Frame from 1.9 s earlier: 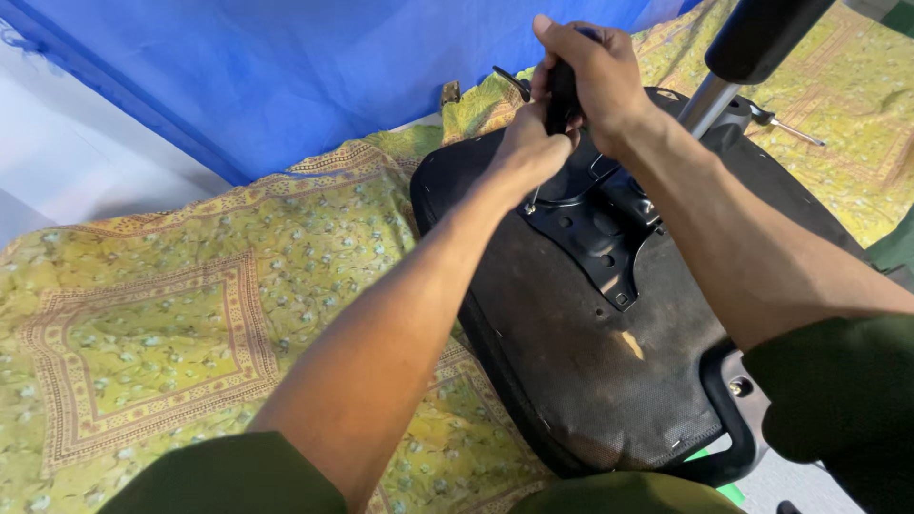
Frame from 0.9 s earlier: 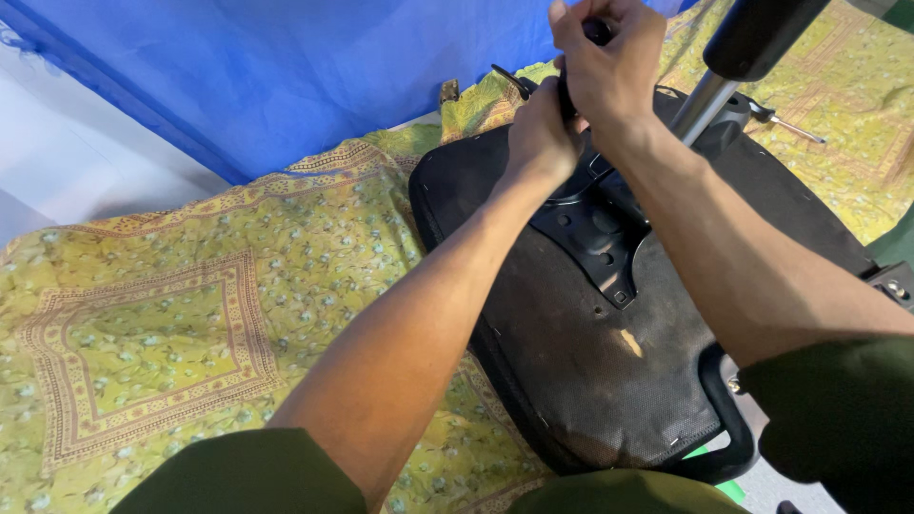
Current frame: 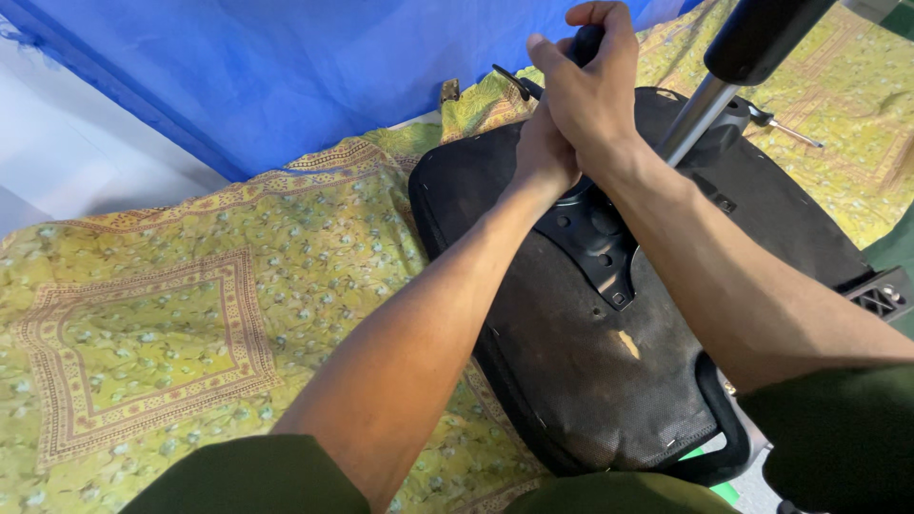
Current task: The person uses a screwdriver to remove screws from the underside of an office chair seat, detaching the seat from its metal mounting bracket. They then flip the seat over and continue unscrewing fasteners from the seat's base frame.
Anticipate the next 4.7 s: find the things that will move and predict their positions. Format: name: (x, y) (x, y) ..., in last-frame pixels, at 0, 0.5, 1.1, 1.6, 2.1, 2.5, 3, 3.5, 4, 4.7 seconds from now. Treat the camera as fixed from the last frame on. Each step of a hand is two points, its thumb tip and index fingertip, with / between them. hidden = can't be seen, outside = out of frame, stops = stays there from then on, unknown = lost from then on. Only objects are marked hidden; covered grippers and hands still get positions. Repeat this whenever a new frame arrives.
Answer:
black-handled screwdriver: (566, 111) (575, 125) (575, 127) (566, 121) (573, 125) (569, 117) (571, 128) (567, 118) (564, 131) (568, 130)
left hand: (594, 122)/(575, 90) (595, 133)/(590, 131) (598, 119)/(595, 100) (601, 126)/(582, 98) (587, 135)/(587, 131) (591, 122)/(576, 108) (586, 138)/(585, 136) (593, 135)/(573, 111) (585, 138)/(589, 134) (593, 124)/(592, 123)
right hand: (540, 42)/(573, 29) (566, 25)/(592, 64) (561, 26)/(579, 60) (554, 23)/(570, 48) (566, 25)/(587, 61) (547, 7)/(559, 42) (560, 25)/(594, 63) (541, 37)/(568, 33) (563, 36)/(592, 61) (554, 35)/(579, 55)

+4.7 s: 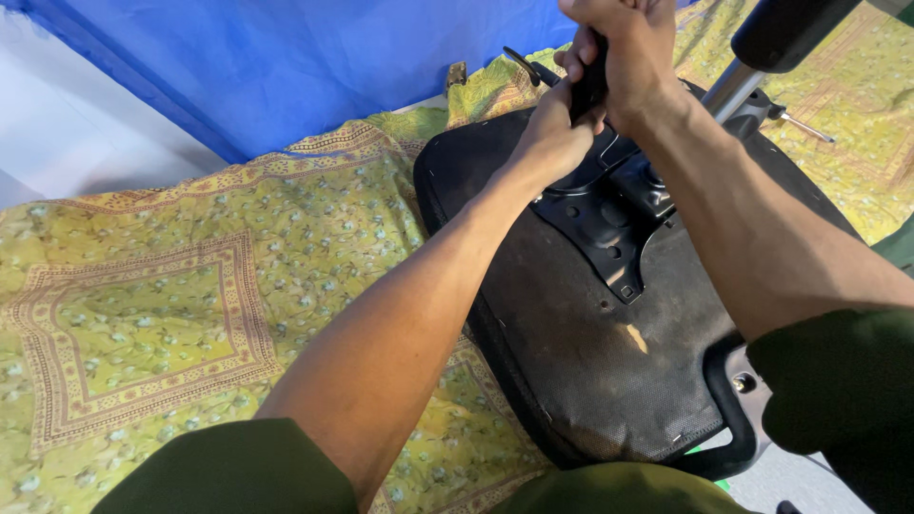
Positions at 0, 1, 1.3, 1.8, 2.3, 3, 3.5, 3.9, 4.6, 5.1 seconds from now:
left hand: (604, 105)/(603, 104) (595, 110)/(591, 106) (596, 105)/(591, 103) (590, 104)/(585, 103) (589, 107)/(588, 89) (600, 105)/(596, 94) (601, 105)/(575, 61) (594, 111)/(586, 101) (590, 119)/(583, 112) (601, 98)/(586, 89)
right hand: (573, 6)/(599, 29) outside/(591, 35) outside/(574, 25) outside/(586, 7) outside/(562, 22) outside/(611, 31) (553, 14)/(581, 21) (577, 11)/(576, 28) (561, 27)/(579, 44) outside/(593, 9)

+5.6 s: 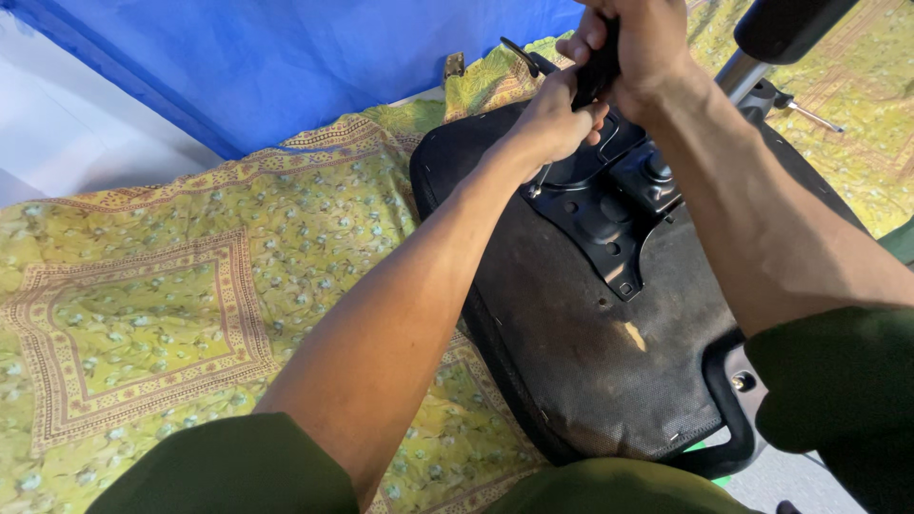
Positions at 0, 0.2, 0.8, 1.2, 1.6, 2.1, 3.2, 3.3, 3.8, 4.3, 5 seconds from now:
left hand: (602, 103)/(603, 101) (607, 101)/(605, 92) (602, 99)/(597, 75) (595, 96)/(589, 67) (601, 96)/(595, 65) (597, 111)/(593, 92) (599, 102)/(579, 97) (601, 111)/(582, 101) (605, 107)/(601, 114) (605, 110)/(601, 119) (598, 102)/(593, 96)
right hand: outside/(612, 16) outside/(602, 10) outside/(605, 9) outside/(581, 8) (533, 20)/(571, 17) outside/(599, 24) outside/(578, 8) outside/(577, 11) outside/(600, 27) outside/(605, 20) (547, 10)/(568, 24)

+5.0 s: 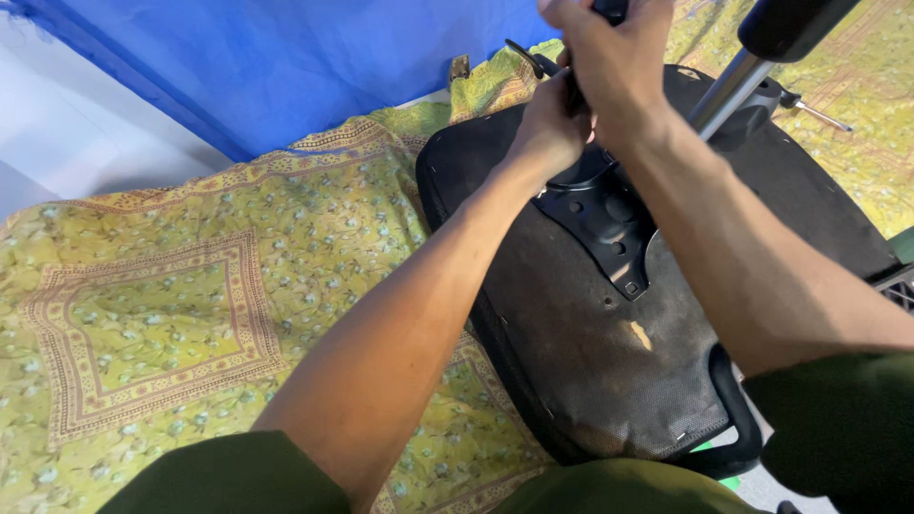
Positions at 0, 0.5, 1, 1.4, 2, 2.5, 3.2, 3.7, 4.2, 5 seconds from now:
black-handled screwdriver: (576, 100) (585, 100) (581, 95) (583, 93) (576, 97) (570, 92) (573, 88) (561, 90) (499, 117) (507, 177)
left hand: (602, 98)/(597, 91) (607, 105)/(597, 97) (604, 100)/(596, 108) (606, 96)/(600, 91) (597, 101)/(589, 105) (585, 92)/(578, 77) (598, 88)/(588, 80) (584, 89)/(583, 89) (522, 130)/(500, 142) (531, 189)/(509, 186)
right hand: (550, 5)/(571, 19) outside/(611, 23) (567, 3)/(591, 27) (579, 3)/(599, 43) (565, 6)/(601, 33) outside/(566, 8) outside outside (525, 182)/(533, 169) (528, 202)/(520, 184)

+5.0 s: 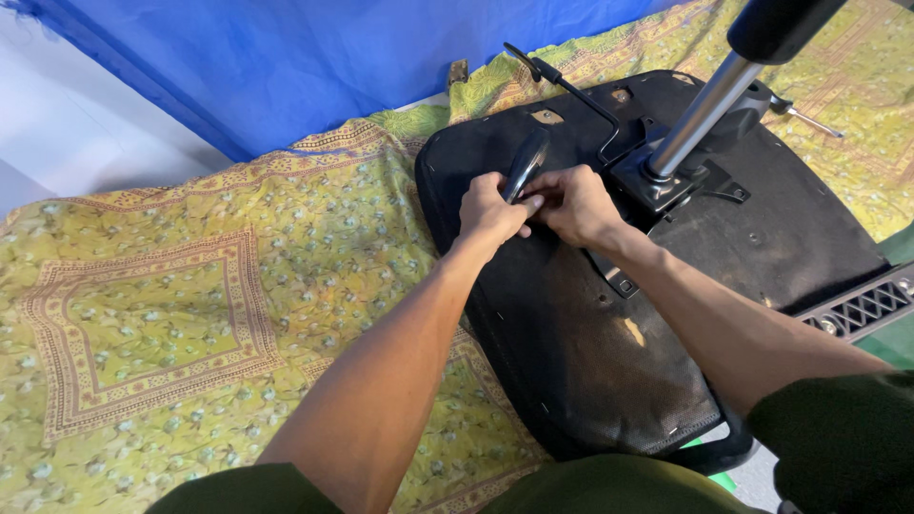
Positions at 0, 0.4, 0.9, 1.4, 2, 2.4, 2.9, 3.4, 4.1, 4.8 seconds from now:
black-handled screwdriver: (514, 188) (519, 189) (560, 213) (603, 239) (806, 238) (868, 233) (822, 212) (824, 182) (840, 139) (806, 133)
left hand: (538, 200)/(516, 197) (531, 200)/(518, 199) (557, 215)/(541, 217) (590, 228)/(572, 229) (661, 204)/(643, 206) (679, 199)/(661, 201) (671, 207)/(656, 207) (691, 190)/(670, 194) (702, 161)/(656, 158) (679, 160)/(638, 157)
right hand: (536, 213)/(527, 195) (535, 217)/(531, 195) (556, 224)/(552, 213) (584, 237)/(585, 224) (645, 214)/(642, 204) (667, 208)/(661, 201) (660, 215)/(652, 201) (677, 201)/(670, 189) (687, 169)/(677, 163) (680, 152)/(675, 150)

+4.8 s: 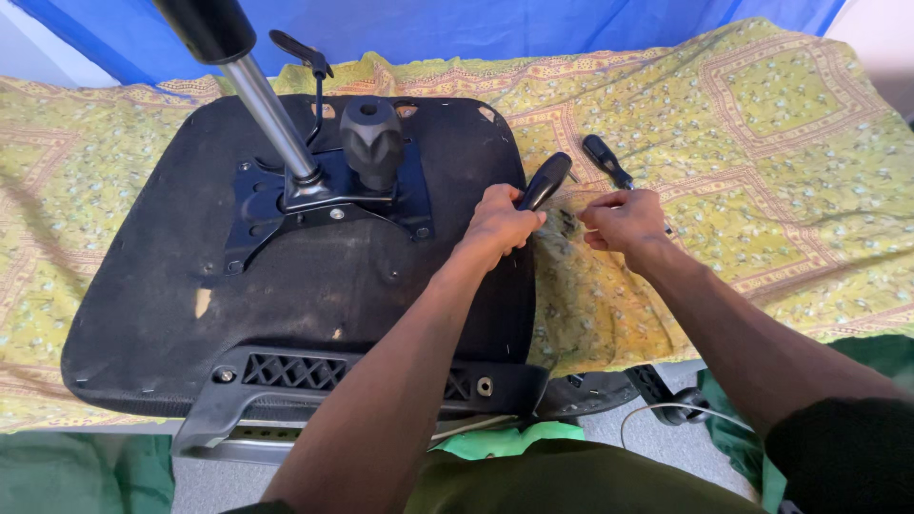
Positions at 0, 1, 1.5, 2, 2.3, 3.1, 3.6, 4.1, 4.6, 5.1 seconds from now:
black-handled screwdriver: (531, 198) (510, 214) (428, 232) (352, 257) (352, 257) (352, 257) (352, 257) hidden hidden hidden
chair base with gas cylinder and mounting bracket: (258, 94) (258, 94) (258, 94) (258, 94) (267, 112) (243, 108) (115, 110) outside outside outside
left hand: (543, 215)/(516, 200) (523, 219)/(502, 202) (442, 250)/(436, 211) (402, 214)/(392, 212) (395, 147)/(355, 105) (383, 132)/(357, 90) (299, 128)/(261, 86) (113, 129)/(61, 96) (58, 169)/(22, 146) (73, 177)/(30, 149)
right hand: (586, 215)/(587, 212) (505, 184)/(506, 194) (462, 189)/(472, 207) (476, 203)/(537, 174) (369, 108)/(430, 50) (278, 53)/(303, 51) (152, 41)/(182, 47) outside outside outside

